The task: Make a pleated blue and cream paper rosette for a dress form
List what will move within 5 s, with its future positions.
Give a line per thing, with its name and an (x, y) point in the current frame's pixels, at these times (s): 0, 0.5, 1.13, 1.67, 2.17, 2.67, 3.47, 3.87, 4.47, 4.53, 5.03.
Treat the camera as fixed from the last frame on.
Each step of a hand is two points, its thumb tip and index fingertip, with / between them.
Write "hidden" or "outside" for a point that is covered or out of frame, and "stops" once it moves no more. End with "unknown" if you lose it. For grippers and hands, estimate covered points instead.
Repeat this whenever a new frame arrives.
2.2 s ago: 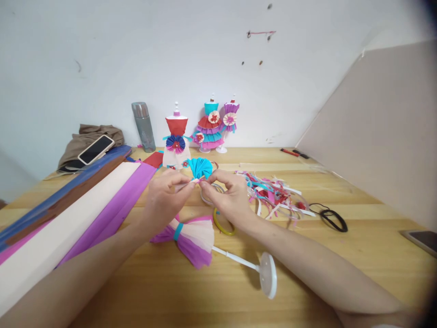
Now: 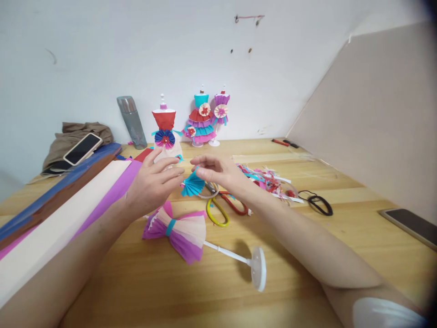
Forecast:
blue and cream pleated paper rosette: (192, 185) (196, 187) (191, 172) (191, 173) (188, 179) (188, 184) (188, 186) (189, 188) (180, 171) (179, 171) (180, 174)
left hand: (179, 179)/(186, 184) (183, 185)/(190, 188) (183, 172)/(178, 158) (195, 186)/(194, 178) (189, 180)/(185, 180) (189, 187)/(178, 192) (190, 188)/(183, 189) unknown
right hand: (191, 174)/(191, 170) (190, 191)/(191, 191) (192, 176)/(197, 177) (193, 176)/(196, 178) (190, 182)/(193, 181) (192, 191)/(193, 192) (193, 191)/(191, 192) (194, 193)/(188, 192) (196, 163)/(191, 162) (189, 169)/(185, 173) (181, 181)/(187, 181)

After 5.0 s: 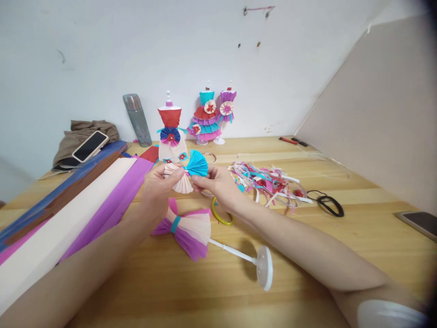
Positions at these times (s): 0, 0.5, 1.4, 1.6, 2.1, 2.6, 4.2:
blue and cream pleated paper rosette: (186, 171) (185, 168) (188, 173) (189, 176) (189, 172) (188, 173) (174, 145)
left hand: (187, 169)/(183, 169) (187, 167)/(184, 167) (178, 164)/(180, 172) (197, 176)/(195, 174) (195, 172)/(196, 168) (195, 172)/(195, 168) (175, 154)/(173, 147)
right hand: (187, 178)/(193, 179) (186, 184)/(188, 174) (196, 173)/(197, 173) (194, 179)/(200, 178) (198, 171)/(199, 169) (194, 172)/(199, 169) (221, 175)/(214, 178)

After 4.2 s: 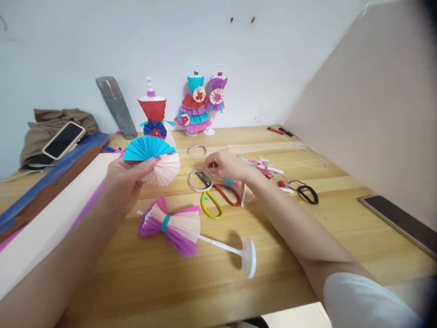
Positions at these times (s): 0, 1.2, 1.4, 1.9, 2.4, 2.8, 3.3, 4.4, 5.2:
blue and cream pleated paper rosette: (153, 159) (163, 179) (165, 175) (192, 177) stops
thin white tape roll: (200, 180) (200, 180) (200, 180) (199, 182) (202, 166) (200, 164) (199, 163) (200, 151) (206, 151)
scissors with yellow and red handles: (216, 194) (216, 194) (216, 194) (216, 194) (216, 194) (216, 194) (216, 194) (218, 190) (235, 177)
left hand: (160, 156)/(157, 148) (177, 179)/(180, 175) (178, 177)/(181, 170) (161, 169)/(163, 163) (184, 176)/(189, 176) (191, 164)/(194, 168) (189, 167)/(189, 177) (200, 158)/(196, 160) (207, 161)/(198, 161)
right hand: (210, 170)/(204, 173) (177, 178)/(184, 177) (178, 178)/(186, 178) (192, 181)/(194, 185) (205, 176)/(207, 181) (200, 171)/(206, 178) (202, 172)/(205, 177) (221, 193)/(214, 181) (249, 168)/(221, 179)

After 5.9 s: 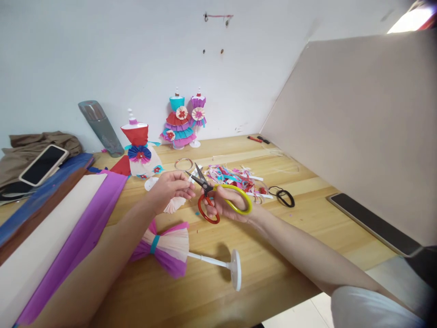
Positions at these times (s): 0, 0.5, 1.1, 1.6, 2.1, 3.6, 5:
thin white tape roll: (193, 173) (189, 174) (192, 173) (196, 183) (192, 184) (193, 184) (196, 187)
scissors with yellow and red handles: (214, 194) (218, 196) (216, 205) (222, 209) stops
left hand: (195, 185)/(188, 186) (188, 183)/(184, 185) (189, 184)/(186, 187) (191, 194)/(188, 201) (186, 194)/(184, 199) (167, 194)/(162, 201) (168, 202)/(161, 209)
right hand: (218, 188)/(204, 194) (208, 199)/(211, 196) (225, 213)/(217, 202) (198, 187)/(195, 188) (201, 185)/(196, 184) (207, 195)/(209, 195) (206, 182)/(209, 182)

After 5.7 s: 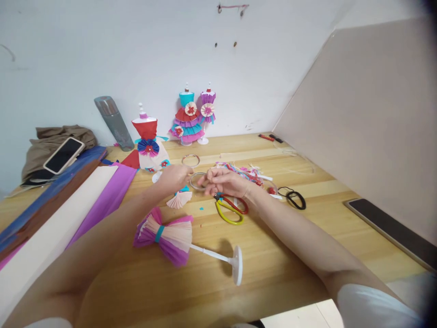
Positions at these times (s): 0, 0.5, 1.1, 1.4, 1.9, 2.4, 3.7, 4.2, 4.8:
blue and cream pleated paper rosette: (180, 196) (174, 191) (176, 177) (179, 170) (180, 173) (181, 176) (176, 177) (175, 176) (179, 181)
small white strip of tape: hidden hidden (202, 197) (206, 198) (206, 202) (192, 178) (202, 173) (199, 175) (198, 181)
left hand: (186, 178)/(187, 184) (170, 198)/(160, 201) (180, 183)/(183, 189) (176, 177)/(179, 176) (180, 175)/(174, 174) (184, 179)/(177, 182) (185, 177)/(183, 175) (183, 177)/(181, 172) (184, 180)/(186, 177)

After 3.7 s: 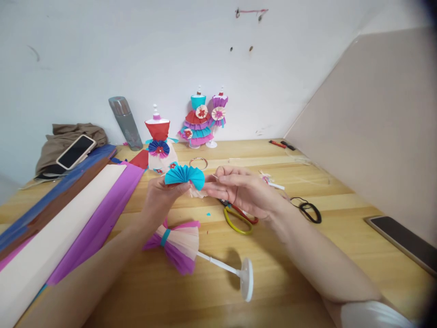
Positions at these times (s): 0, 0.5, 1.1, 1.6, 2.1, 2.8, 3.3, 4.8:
blue and cream pleated paper rosette: (187, 180) (186, 179) (190, 184) (191, 192) (185, 187) (187, 186) (185, 182) (189, 185)
small white strip of tape: (216, 178) (213, 179) (211, 186) (215, 194) (227, 177) (231, 176) (222, 185) (212, 179)
left hand: (197, 181)/(195, 179) (194, 181)/(192, 175) (196, 183)/(197, 181) (197, 193)/(194, 195) (191, 189)/(190, 191) (192, 187)/(191, 188) (193, 183)/(192, 174) (196, 185)/(196, 180)
right hand: (217, 175)/(223, 179) (213, 180)/(220, 185) (212, 186)/(219, 188) (216, 196)/(224, 195) (231, 179)/(240, 180) (233, 178)/(238, 177) (223, 187)/(228, 188) (213, 180)/(218, 182)

